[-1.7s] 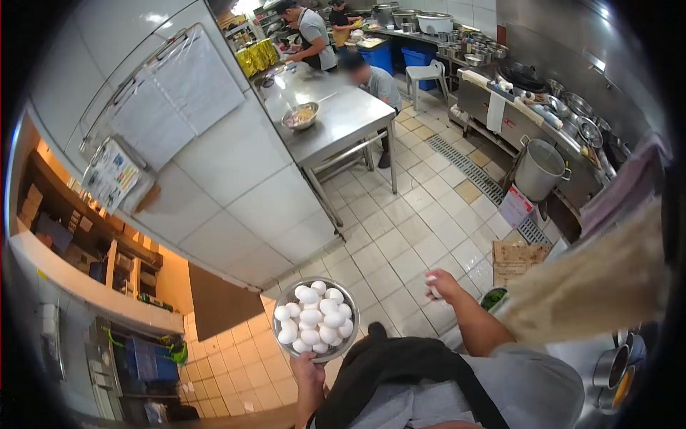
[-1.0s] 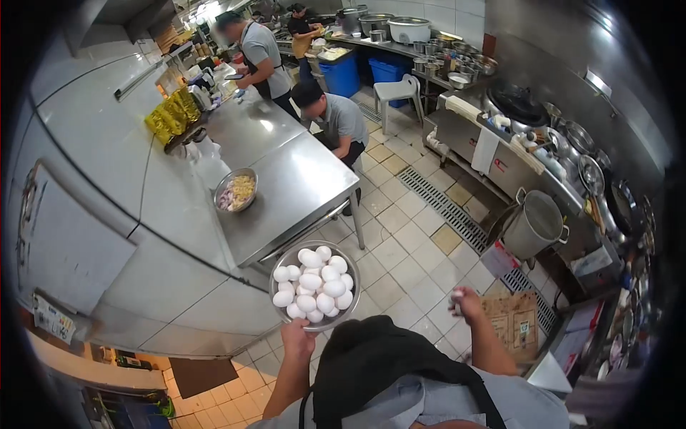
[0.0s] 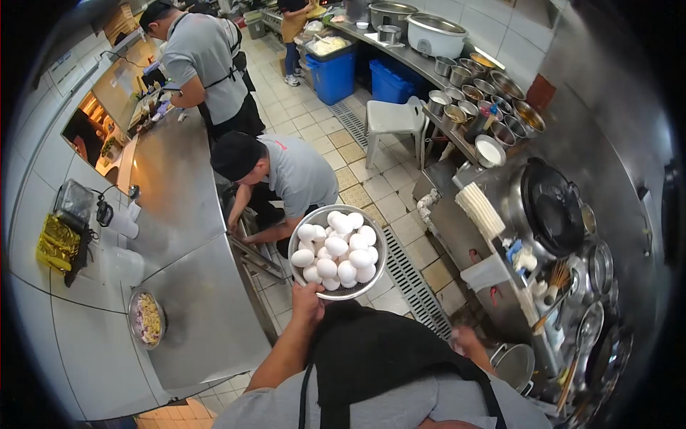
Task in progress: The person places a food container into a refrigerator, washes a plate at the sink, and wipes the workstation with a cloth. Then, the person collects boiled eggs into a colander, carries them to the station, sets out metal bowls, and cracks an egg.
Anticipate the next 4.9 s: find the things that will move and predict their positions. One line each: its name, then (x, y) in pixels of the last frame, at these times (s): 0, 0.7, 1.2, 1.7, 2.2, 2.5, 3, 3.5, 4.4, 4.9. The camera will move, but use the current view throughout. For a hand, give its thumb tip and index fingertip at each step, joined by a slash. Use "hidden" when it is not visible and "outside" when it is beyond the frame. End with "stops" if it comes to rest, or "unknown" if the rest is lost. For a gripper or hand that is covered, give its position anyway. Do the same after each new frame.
metal colander of white eggs: (338, 252) (333, 115) (317, 91) (278, 70) (269, 54) (262, 53) (244, 44) (235, 43) (222, 34) (217, 33)
pair of white eggs: (456, 339) (439, 169) (386, 68) (366, 72) (353, 76) (305, 44) (280, 33) (273, 29) (257, 30) (250, 30)
left hand: (321, 288)/(318, 270) (325, 134)/(320, 128) (316, 100)/(310, 100) (278, 75)/(273, 77) (269, 57)/(265, 60) (261, 55)/(257, 58) (243, 46)/(240, 48) (234, 44)/(232, 46) (221, 35)/(218, 38) (216, 33)/(214, 35)
right hand: (452, 334)/(451, 335) (434, 169)/(433, 164) (382, 71)/(379, 69) (390, 130)/(390, 132) (347, 77)/(345, 78) (304, 45)/(303, 43) (278, 34)/(282, 28) (271, 29)/(278, 23) (270, 43)/(271, 44) (249, 31)/(250, 31)

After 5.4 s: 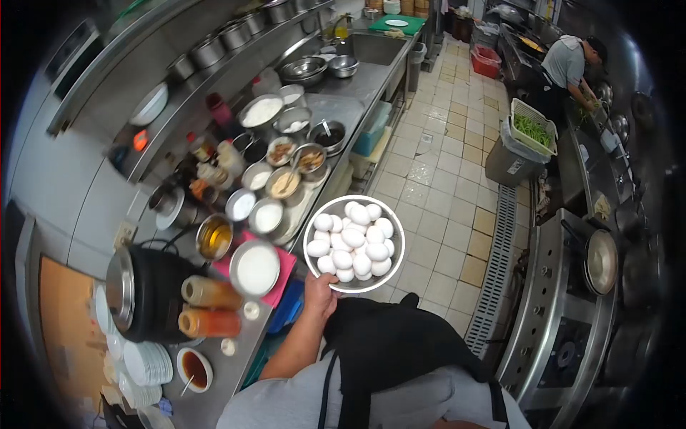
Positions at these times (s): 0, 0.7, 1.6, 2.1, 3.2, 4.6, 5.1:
metal colander of white eggs: (354, 243) (388, 73) (404, 23) (417, 6) outside stops
pair of white eggs: hidden hidden (480, 80) hidden hidden hidden (430, 19)
left hand: (334, 278)/(331, 259) (374, 107)/(367, 102) (399, 41)/(393, 41) (412, 20)/(408, 20) (408, 10)/(403, 13) (386, 7)/(384, 11) (427, 18)/(425, 24)
right hand: (454, 380)/(458, 378) (486, 204)/(486, 203) (478, 82)/(477, 80) (489, 93)/(487, 94) (465, 46)/(463, 48) (465, 41)/(465, 43) (431, 19)/(427, 21)

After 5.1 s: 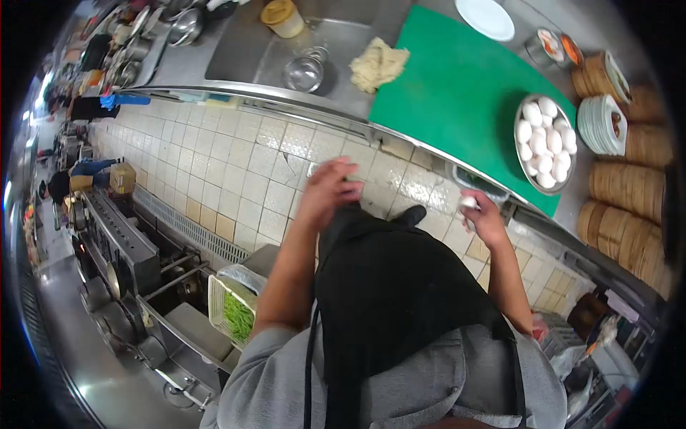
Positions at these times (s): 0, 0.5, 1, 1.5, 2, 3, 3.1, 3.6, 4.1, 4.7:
pair of white eggs: (468, 209) (235, 159) (157, 154) (127, 131) (142, 79) (148, 86) (148, 86) (143, 90) (143, 84) (189, 82)
steel mixing bowl: (185, 28) (185, 28) (185, 28) (185, 28) (172, 22) (152, 60) (156, 60) (145, 54) (190, 1) (411, 27)
steel mixing bowl: hidden hidden hidden hidden hidden hidden hidden (143, 66) outside (395, 35)
left hand: (341, 166)/(344, 158) (229, 138)/(253, 134) (141, 155)/(153, 143) (121, 130)/(122, 125) (142, 66)/(147, 65) (150, 77)/(149, 77) (148, 74)/(149, 76) (138, 79)/(146, 81) (138, 74)/(147, 73) (184, 68)/(194, 66)
right hand: (463, 210)/(463, 197) (220, 155)/(226, 139) (217, 62)/(220, 54) (191, 33)/(189, 31) (170, 10)/(174, 8) (166, 58)/(164, 55) (164, 64)/(165, 63) (148, 66)/(151, 57) (190, 2)/outside (385, 57)/(398, 56)

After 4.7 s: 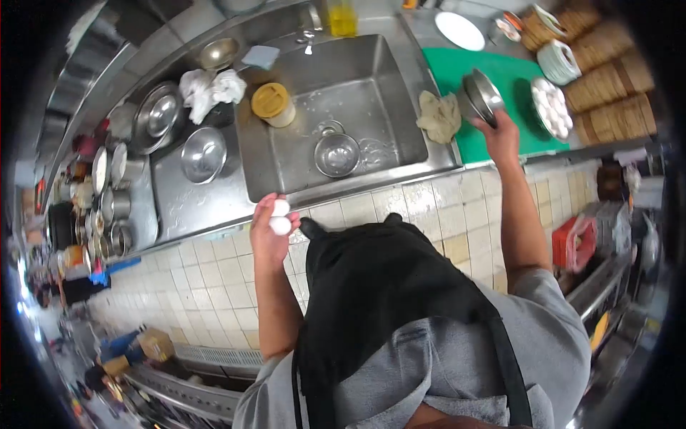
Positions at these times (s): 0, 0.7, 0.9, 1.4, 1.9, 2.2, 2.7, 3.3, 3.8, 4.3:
pair of white eggs: (280, 217) (221, 225) (204, 257) (346, 344) (289, 320) (296, 319) (263, 330) (271, 332) (277, 335) (234, 316)
steel mixing bowl: (485, 94) (501, 102) stops
perforated steel bowl: (204, 154) (204, 154) (204, 154) (204, 154) (204, 154) (204, 154) (204, 154) (207, 155) (153, 119) (157, 113)
small steel bowl: (337, 154) (337, 154) (337, 154) (337, 154) (330, 146) (333, 105) (242, 95) (208, 150) (152, 112) (154, 110)
left hand: (265, 203)/(271, 196) (209, 215)/(214, 205) (191, 250)/(195, 242) (324, 336)/(325, 336) (279, 310)/(280, 312) (286, 309)/(286, 310) (255, 321)/(258, 321) (288, 332)/(289, 329) (270, 329)/(271, 325) (229, 309)/(226, 305)
right hand: (476, 123)/(485, 119) (372, 89)/(376, 81) (326, 56)/(333, 53) (313, 45)/(315, 32) (347, 133)/(350, 133) (346, 95)/(349, 96) (263, 73)/(259, 65) (218, 139)/(221, 132) (161, 113)/(169, 113) (421, 104)/(429, 87)

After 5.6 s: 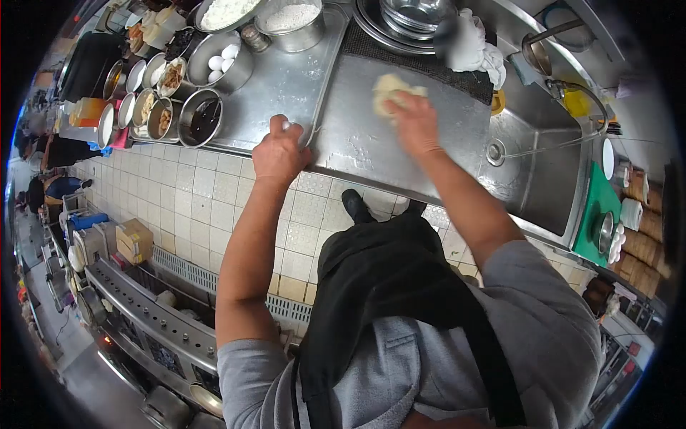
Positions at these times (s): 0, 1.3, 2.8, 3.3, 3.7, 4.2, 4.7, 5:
pair of white eggs: (287, 129) (259, 207) (420, 186) (417, 227) (466, 253) hidden hidden hidden
pale yellow cloth: (394, 97) (432, 172) (509, 209) (505, 201) (583, 137) (590, 136) stops
left hand: (303, 152)/(298, 136) (267, 198)/(264, 192) (427, 163)/(418, 153) (421, 206)/(411, 198) (468, 238)/(459, 231) (452, 280)/(448, 277) (431, 321)/(428, 319) (416, 311)/(413, 307)
right hand: (396, 116)/(387, 100) (444, 199)/(438, 188) (524, 214)/(525, 213) (519, 212)/(516, 203) (592, 147)/(599, 143) (549, 92)/(546, 89) (542, 78)/(535, 83) (559, 103)/(548, 105)

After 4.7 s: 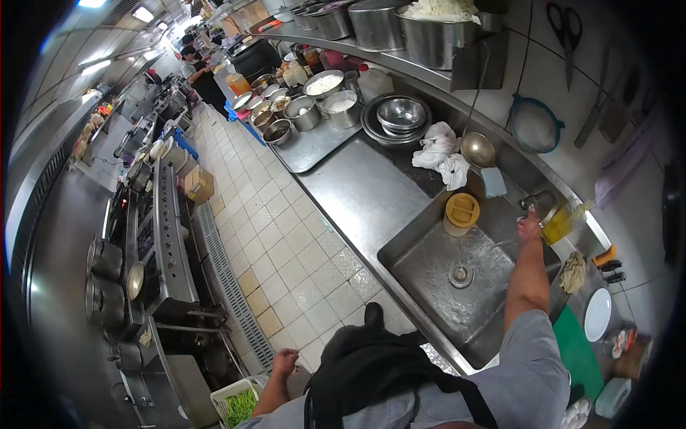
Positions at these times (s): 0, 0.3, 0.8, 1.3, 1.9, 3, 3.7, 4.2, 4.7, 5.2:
metal colander of white eggs: (576, 414) (576, 414) (576, 414) (576, 414) (576, 414) (576, 414) (576, 414) (576, 414) (568, 426) (590, 424)
pair of white eggs: hidden hidden (272, 295) (260, 293) (249, 234) (456, 379) (517, 397) (499, 401) (514, 395) (533, 415)
steel mixing bowl: (552, 392) (552, 392) (552, 392) (552, 392) (552, 392) (552, 392) (586, 397) (579, 374) stops
left hand: (297, 355)/(297, 353) (293, 333)/(295, 331) (276, 297)/(278, 289) (264, 290)/(263, 285) (254, 225)/(257, 228) (461, 387)/(469, 383) (514, 405)/(533, 392) (500, 408)/(514, 386) (514, 402)/(527, 383) (537, 418)/(545, 399)
right hand: (530, 206)/(524, 213) (534, 226)/(521, 227) (466, 268)/(452, 272) (389, 190)/(398, 183) (383, 276)/(399, 277) (519, 413)/(532, 403) (584, 420)/(581, 420) (564, 402)/(568, 396) outside outside/(558, 425)

